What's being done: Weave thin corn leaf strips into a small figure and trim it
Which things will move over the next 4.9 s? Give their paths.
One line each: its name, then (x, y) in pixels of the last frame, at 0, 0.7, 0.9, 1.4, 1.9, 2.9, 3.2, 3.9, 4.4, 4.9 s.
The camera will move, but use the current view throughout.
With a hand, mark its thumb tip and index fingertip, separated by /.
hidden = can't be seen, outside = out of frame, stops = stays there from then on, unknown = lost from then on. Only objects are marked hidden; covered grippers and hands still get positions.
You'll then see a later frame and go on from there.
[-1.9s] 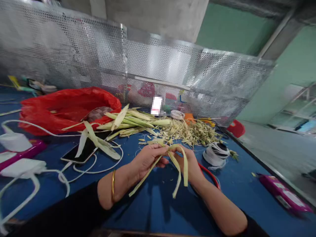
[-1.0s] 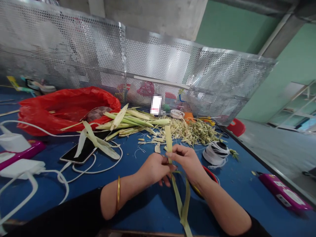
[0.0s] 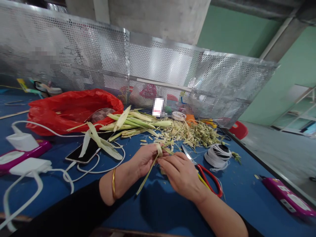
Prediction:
woven corn leaf strips: (160, 151) (170, 152) (172, 152) (162, 147) (171, 153) (165, 150) (165, 148) (167, 150) stops
left hand: (168, 150)/(166, 149) (171, 150)/(171, 151) (174, 154)/(174, 152) (165, 144)/(162, 144) (175, 156)/(176, 160) (169, 147)/(167, 148) (168, 145)/(162, 145) (170, 150)/(164, 150) (170, 151)/(165, 151) (171, 154)/(165, 152)
right hand: (162, 168)/(156, 164) (174, 149)/(173, 155) (175, 148)/(181, 159) (171, 159)/(163, 150) (177, 150)/(178, 155) (171, 154)/(169, 159) (173, 155)/(170, 147) (187, 144)/(183, 150) (176, 156)/(183, 165) (174, 160)/(182, 167)

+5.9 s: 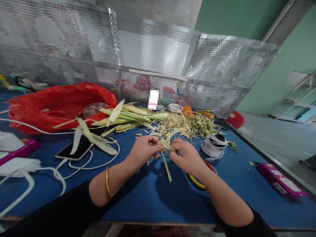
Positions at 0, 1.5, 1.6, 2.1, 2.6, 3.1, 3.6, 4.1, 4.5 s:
woven corn leaf strips: (164, 145) (169, 156) (168, 154) (167, 153) (162, 144) (162, 143) (153, 137) (154, 137) (151, 136)
left hand: (165, 147)/(161, 147) (169, 159)/(170, 165) (169, 158)/(170, 165) (174, 155)/(170, 161) (168, 143)/(166, 147) (168, 143)/(164, 149) (161, 138)/(161, 133) (160, 136)/(161, 133) (158, 133)/(158, 132)
right hand: (173, 152)/(179, 158) (167, 121)/(173, 129) (169, 119)/(173, 128) (167, 128)/(167, 134) (175, 124)/(175, 136) (179, 126)/(178, 128) (152, 148)/(159, 156) (154, 148)/(159, 158) (150, 160)/(157, 164)

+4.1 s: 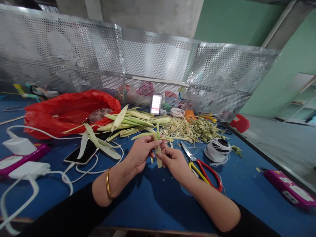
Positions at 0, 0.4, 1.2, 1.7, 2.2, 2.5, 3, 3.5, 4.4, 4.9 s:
woven corn leaf strips: (157, 142) (155, 141) (159, 140) (161, 141) (162, 142) (166, 149) (166, 154) (173, 159) (170, 151) (169, 151)
left hand: (163, 141)/(164, 138) (161, 138)/(162, 137) (163, 142)/(164, 143) (165, 140)/(161, 145) (163, 136)/(162, 145) (171, 146)/(167, 159) (172, 152)/(169, 162) (179, 164)/(174, 176) (175, 151)/(174, 159) (175, 152)/(173, 154)
right hand: (157, 153)/(162, 163) (153, 165)/(161, 169) (168, 145)/(168, 147) (169, 147)/(169, 155) (171, 145)/(170, 152) (169, 143)/(169, 150) (177, 137)/(183, 153) (168, 146)/(176, 153) (172, 143)/(172, 149) (174, 140)/(174, 148)

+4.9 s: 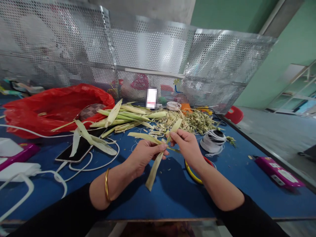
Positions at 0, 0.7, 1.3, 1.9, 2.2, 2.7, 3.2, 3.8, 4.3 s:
woven corn leaf strips: (164, 145) (160, 135) (160, 138) (158, 137) (159, 137) (160, 137) (165, 144) (159, 139) (161, 144)
left hand: (171, 145)/(169, 148) (164, 136)/(164, 139) (164, 140)/(163, 138) (162, 138)/(159, 135) (160, 136)/(160, 138) (164, 137)/(160, 137) (168, 144)/(165, 148) (160, 139)/(160, 143) (164, 146)/(164, 151)
right hand: (170, 133)/(170, 141) (172, 135)/(169, 136) (158, 148)/(166, 159) (158, 148)/(163, 159) (164, 141)/(164, 147) (163, 145)/(164, 153) (167, 136)/(168, 142) (161, 143)/(163, 149) (163, 139)/(164, 147)

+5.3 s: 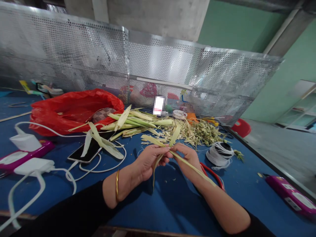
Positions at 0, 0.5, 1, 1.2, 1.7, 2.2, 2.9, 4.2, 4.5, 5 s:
woven corn leaf strips: (168, 148) (165, 144) (166, 144) (166, 140) (170, 143) (176, 140) (171, 148) (165, 146) stops
left hand: (170, 149)/(171, 150) (168, 142)/(166, 144) (168, 141)/(168, 147) (167, 141)/(167, 140) (171, 147)/(171, 142) (160, 131)/(166, 138) (174, 148)/(172, 152) (167, 143)/(165, 145) (171, 147)/(168, 145) (171, 146)/(167, 144)
right hand: (170, 151)/(170, 157) (170, 151)/(170, 146) (176, 146)/(173, 148) (190, 138)/(193, 134) (175, 146)/(171, 147) (184, 142)/(179, 144) (178, 145)/(175, 149) (168, 153)/(170, 154) (171, 151)/(171, 159) (168, 151)/(169, 160)

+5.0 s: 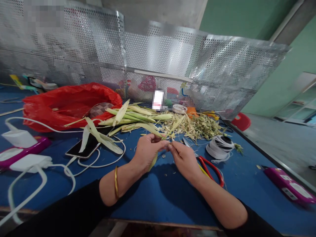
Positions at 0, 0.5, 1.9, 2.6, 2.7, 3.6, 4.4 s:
woven corn leaf strips: (165, 138) (164, 137) (152, 129) (152, 130) (154, 132) (165, 138) (157, 134)
left hand: (171, 141)/(166, 138) (169, 138)/(163, 135) (155, 127)/(151, 126) (152, 128)/(152, 128) (154, 128)/(157, 129) (170, 140)/(168, 137) (159, 134)/(157, 130)
right hand: (168, 146)/(169, 154) (169, 144)/(167, 153) (174, 142)/(175, 152) (185, 136)/(183, 137) (173, 144)/(171, 148) (165, 147)/(163, 150) (164, 150)/(163, 158)

